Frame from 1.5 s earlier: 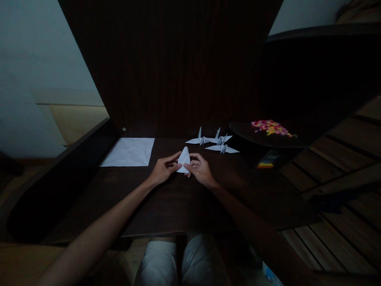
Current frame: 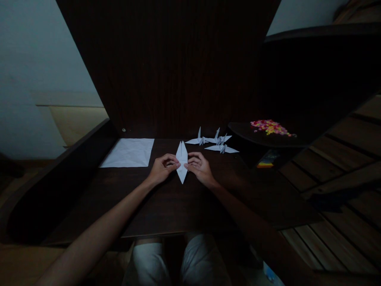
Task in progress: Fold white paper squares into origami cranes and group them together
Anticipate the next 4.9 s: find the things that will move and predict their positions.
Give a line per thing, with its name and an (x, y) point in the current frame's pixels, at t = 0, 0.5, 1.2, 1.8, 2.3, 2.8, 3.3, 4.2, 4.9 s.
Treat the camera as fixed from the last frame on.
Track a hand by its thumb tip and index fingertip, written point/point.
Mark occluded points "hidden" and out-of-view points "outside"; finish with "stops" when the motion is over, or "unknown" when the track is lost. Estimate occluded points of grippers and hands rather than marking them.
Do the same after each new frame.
left hand: (181, 165)/(178, 164) (181, 162)/(184, 163) (182, 165)/(179, 150) (181, 165)/(179, 163) (181, 166)/(178, 157) (182, 167)/(180, 156) (183, 166)/(178, 154) (183, 168)/(181, 161) (184, 169)/(183, 159)

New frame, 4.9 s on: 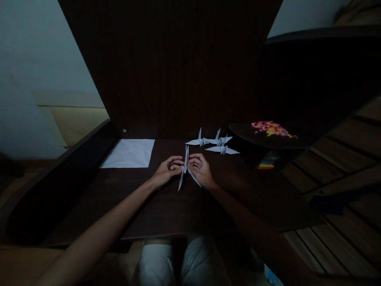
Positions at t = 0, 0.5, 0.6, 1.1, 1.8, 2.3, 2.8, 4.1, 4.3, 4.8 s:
white origami crane: (186, 168) (183, 169) (182, 171) (181, 176) (179, 175) (179, 171) (183, 165) (185, 166) stops
left hand: (185, 170)/(183, 160) (186, 171)/(186, 166) (186, 171)/(186, 168) (184, 178)/(188, 172) (184, 176)/(184, 172) (184, 171)/(182, 167) (184, 169)/(180, 162) (183, 169)/(183, 159) (183, 170)/(183, 159) (184, 171)/(184, 162)
right hand: (186, 165)/(190, 158) (189, 163)/(188, 162) (190, 161)/(188, 160) (190, 166)/(190, 164) (189, 168)/(193, 165) (189, 163)/(191, 164) (192, 160)/(197, 157) (185, 165)/(185, 166) stops

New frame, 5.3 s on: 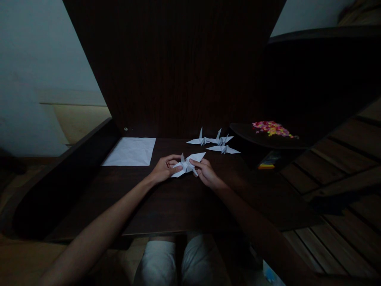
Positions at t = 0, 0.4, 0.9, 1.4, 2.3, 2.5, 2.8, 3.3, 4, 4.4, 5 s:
white origami crane: (187, 165) (187, 165) (187, 164) (186, 167) (180, 163) (180, 165) (182, 166) (186, 166) (201, 147) (204, 147) (204, 147)
left hand: (184, 169)/(183, 159) (183, 168)/(182, 158) (182, 169)/(182, 159) (184, 167)/(183, 166) (180, 160)/(175, 166) (180, 162)/(177, 166) (181, 164)/(180, 166) (182, 169)/(182, 163) (170, 153)/(169, 153) (161, 154)/(159, 149) (150, 156)/(146, 154)
right hand: (189, 160)/(190, 162) (191, 160)/(192, 162) (191, 160)/(192, 162) (187, 163)/(189, 165) (190, 162)/(194, 165) (183, 173)/(187, 166) (185, 171)/(185, 171) (192, 169)/(191, 173) (205, 146)/(206, 148) (205, 155)/(213, 151) (209, 164)/(210, 168)

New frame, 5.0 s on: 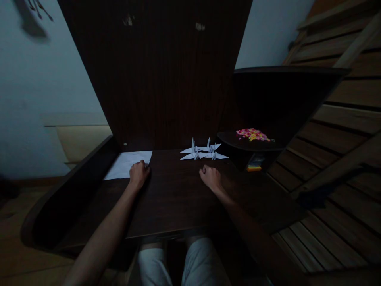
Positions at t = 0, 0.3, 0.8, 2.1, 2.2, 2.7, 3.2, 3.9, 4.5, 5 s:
white paper square: (129, 164) (130, 164) (160, 187) (178, 195) (179, 190) (183, 167) (185, 170) (186, 178) (180, 172) (174, 179)
left hand: (148, 167)/(144, 166) (145, 166)/(142, 166) (178, 220)/(171, 206) (172, 211)/(168, 206) (167, 200)/(160, 192) (174, 170)/(173, 165) (170, 173)/(172, 168) (172, 175)/(172, 168) (172, 175)/(172, 172) (174, 175)/(175, 173)
right hand: (201, 170)/(203, 173) (201, 171)/(202, 173) (196, 177)/(198, 181) (185, 184)/(184, 180) (186, 180)/(185, 175) (185, 166)/(184, 161) (188, 169)/(187, 166) (188, 175)/(186, 164) (187, 174)/(187, 169) (187, 171)/(186, 165)

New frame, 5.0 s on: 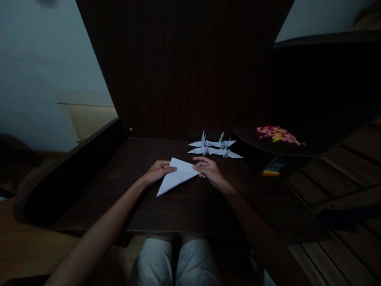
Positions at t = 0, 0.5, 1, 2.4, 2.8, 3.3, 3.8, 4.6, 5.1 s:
white paper square: (177, 174) (185, 170) (189, 170) (191, 164) (191, 169) (188, 170) (186, 168) (184, 167) (186, 164)
left hand: (178, 170)/(180, 167) (183, 168)/(179, 167) (176, 166)/(182, 162) (185, 174)/(187, 164) (186, 181)/(188, 165) (185, 178)/(185, 165) (183, 177)/(183, 164) (182, 175)/(182, 162) (183, 173)/(180, 161)
right hand: (193, 167)/(193, 160) (186, 172)/(187, 172) (193, 166)/(192, 164) (190, 164)/(190, 166) (197, 158)/(195, 170) (201, 157)/(196, 174) (202, 157)/(191, 172) (188, 167)/(187, 180) (188, 169)/(188, 173)

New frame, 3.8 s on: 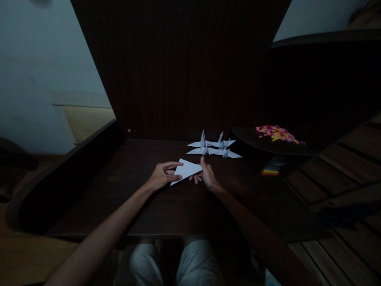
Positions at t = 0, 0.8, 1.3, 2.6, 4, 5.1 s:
white paper square: (186, 169) (184, 168) (186, 165) (180, 161) (178, 171) (175, 156)
left hand: (183, 178)/(183, 165) (183, 177)/(182, 163) (183, 175)/(180, 162) (173, 159)/(174, 166) (168, 159)/(160, 157) (159, 154)/(157, 154)
right hand: (202, 157)/(191, 173) (188, 168)/(187, 181) (188, 170)/(188, 174) (197, 159)/(193, 172) (192, 166)/(193, 168) (199, 160)/(203, 165)

